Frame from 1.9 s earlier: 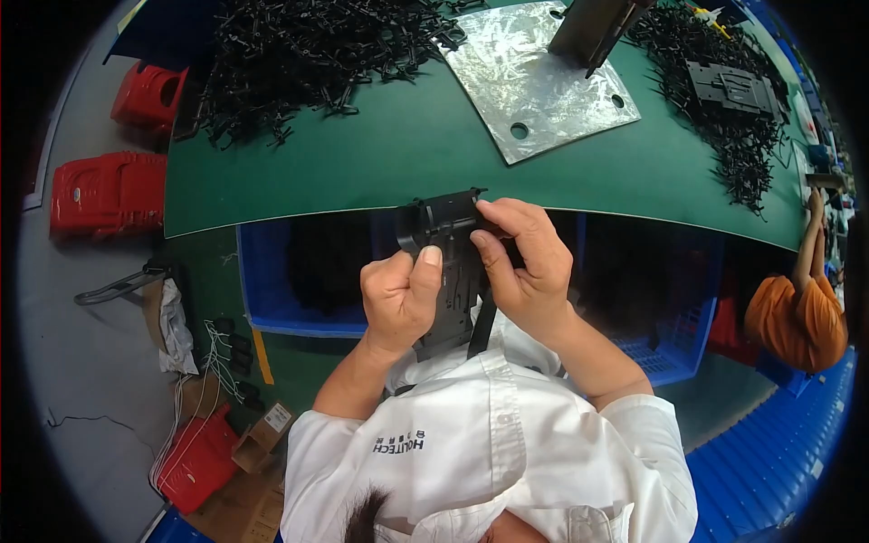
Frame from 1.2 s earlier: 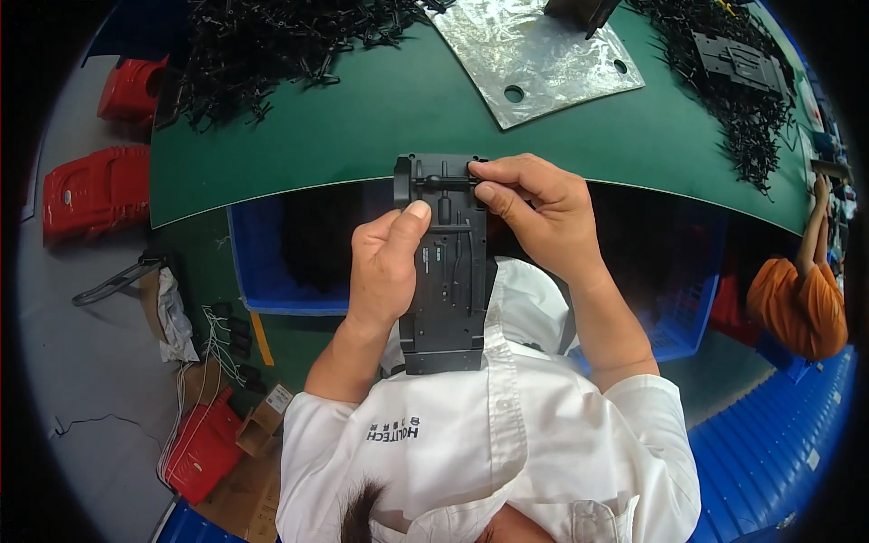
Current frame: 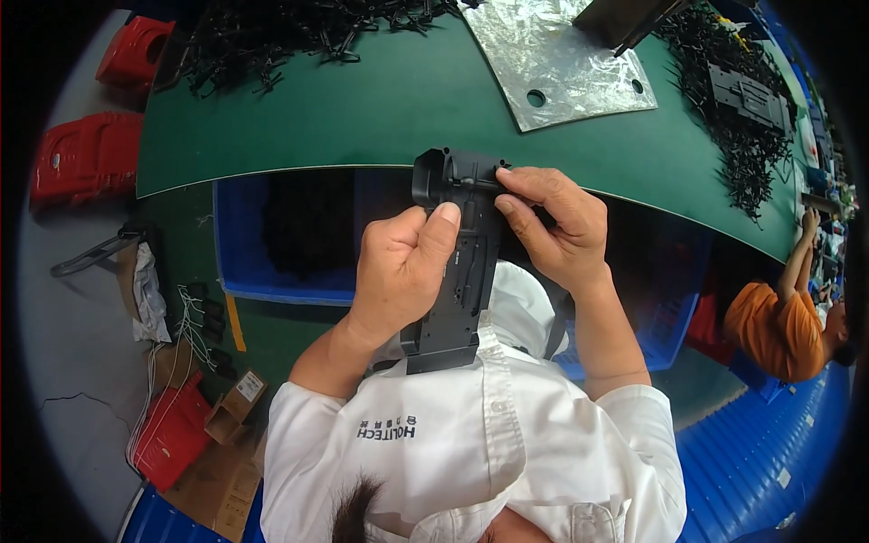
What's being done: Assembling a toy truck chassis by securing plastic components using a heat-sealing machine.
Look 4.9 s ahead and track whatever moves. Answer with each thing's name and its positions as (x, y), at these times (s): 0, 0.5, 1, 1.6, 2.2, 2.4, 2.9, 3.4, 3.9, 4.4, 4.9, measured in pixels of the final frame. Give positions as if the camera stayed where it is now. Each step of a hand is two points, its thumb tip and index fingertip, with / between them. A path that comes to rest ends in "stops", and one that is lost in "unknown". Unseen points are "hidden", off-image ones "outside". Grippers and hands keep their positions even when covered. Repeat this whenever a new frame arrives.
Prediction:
black plastic toy truck chassis: (458, 262) (473, 252) (571, 209) (596, 255) (585, 255) (573, 251) (573, 239) (591, 203) (596, 182) (599, 169) (599, 164)
left hand: (451, 210)/(428, 259) (484, 219)/(459, 250) (558, 253)/(554, 230) (601, 206)/(607, 178) (591, 196)/(592, 161) (580, 191)/(583, 159) (581, 166)/(579, 144) (591, 127)/(587, 104) (591, 108)/(591, 94) (595, 90)/(597, 87) (592, 81)/(598, 80)
right hand: (504, 203)/(506, 176) (519, 214)/(505, 186) (584, 210)/(605, 189) (661, 210)/(643, 186) (653, 200)/(631, 178) (645, 198)/(620, 179) (644, 179)/(619, 161) (650, 140)/(629, 136) (650, 123)/(626, 120) (655, 111)/(633, 112) (661, 107)/(631, 98)

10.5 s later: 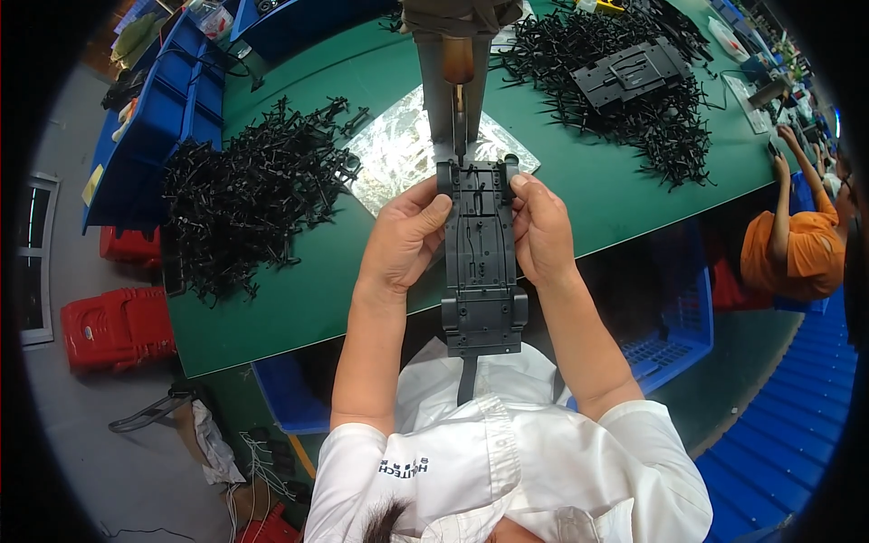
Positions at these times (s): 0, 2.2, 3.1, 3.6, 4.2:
black plastic toy truck chassis: (481, 255) (462, 264) (462, 260) stops
right hand: (518, 178)/(504, 182) (490, 174)/(479, 189) (493, 172)/(472, 184) stops

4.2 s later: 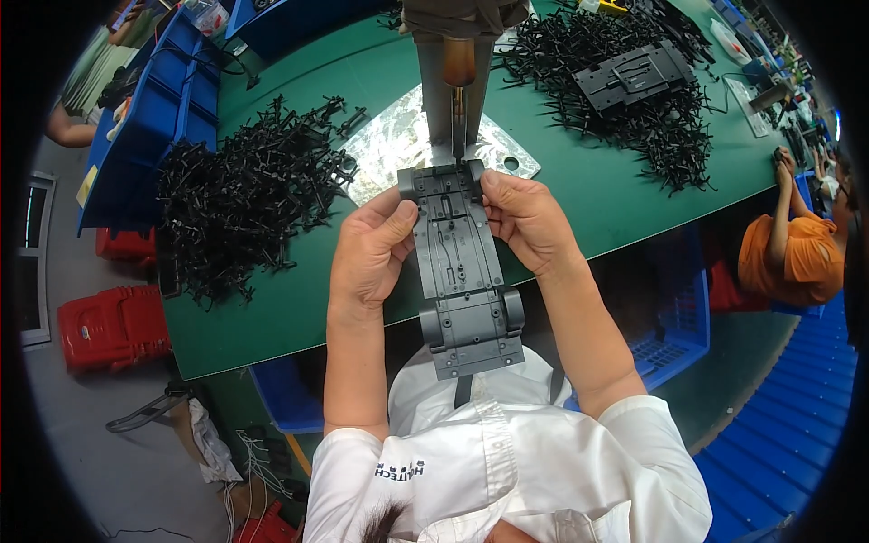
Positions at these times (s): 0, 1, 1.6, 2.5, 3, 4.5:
black plastic toy truck chassis: (458, 262) (456, 260) (461, 260) (474, 262) (453, 300) (416, 323)
left hand: (413, 202)/(426, 184) (412, 197)/(424, 182) (416, 201)/(426, 182) (434, 203)/(439, 180) (416, 256)/(420, 220) (356, 308)/(352, 270)
right hand: (489, 172)/(467, 186) (486, 171)/(466, 186) (492, 175)/(469, 187) (507, 179)/(482, 185) (486, 221)/(461, 215) (496, 257)/(438, 265)

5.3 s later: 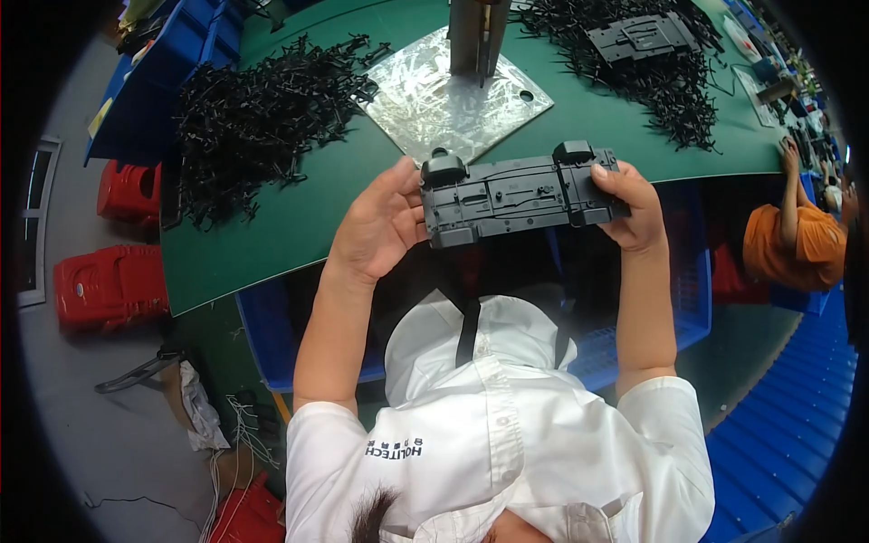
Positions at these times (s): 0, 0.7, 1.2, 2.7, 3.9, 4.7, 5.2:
black plastic toy truck chassis: (523, 195) (545, 149) (533, 132) (525, 99) (529, 88) stops
left hand: (403, 157)/(446, 173) (470, 144)/(482, 147) (459, 127)/(468, 129) (457, 95)/(466, 99) (455, 83)/(462, 89) stops
right hand: (599, 164)/(576, 166) (598, 171)/(551, 165) (530, 152)/(514, 156) (505, 135)/(515, 117) (507, 124)/(516, 105) stops

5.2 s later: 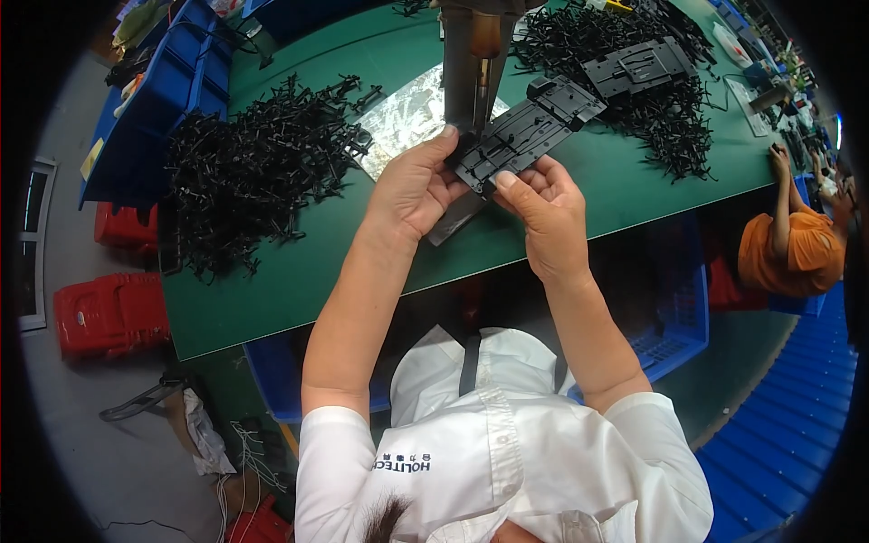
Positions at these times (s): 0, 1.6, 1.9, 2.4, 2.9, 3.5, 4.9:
right hand: (506, 176)/(514, 156) (506, 175)/(512, 153) (504, 176)/(512, 152) (499, 182)/(508, 159) (497, 191)/(505, 167) (502, 191)/(509, 165) (502, 186)/(510, 162)

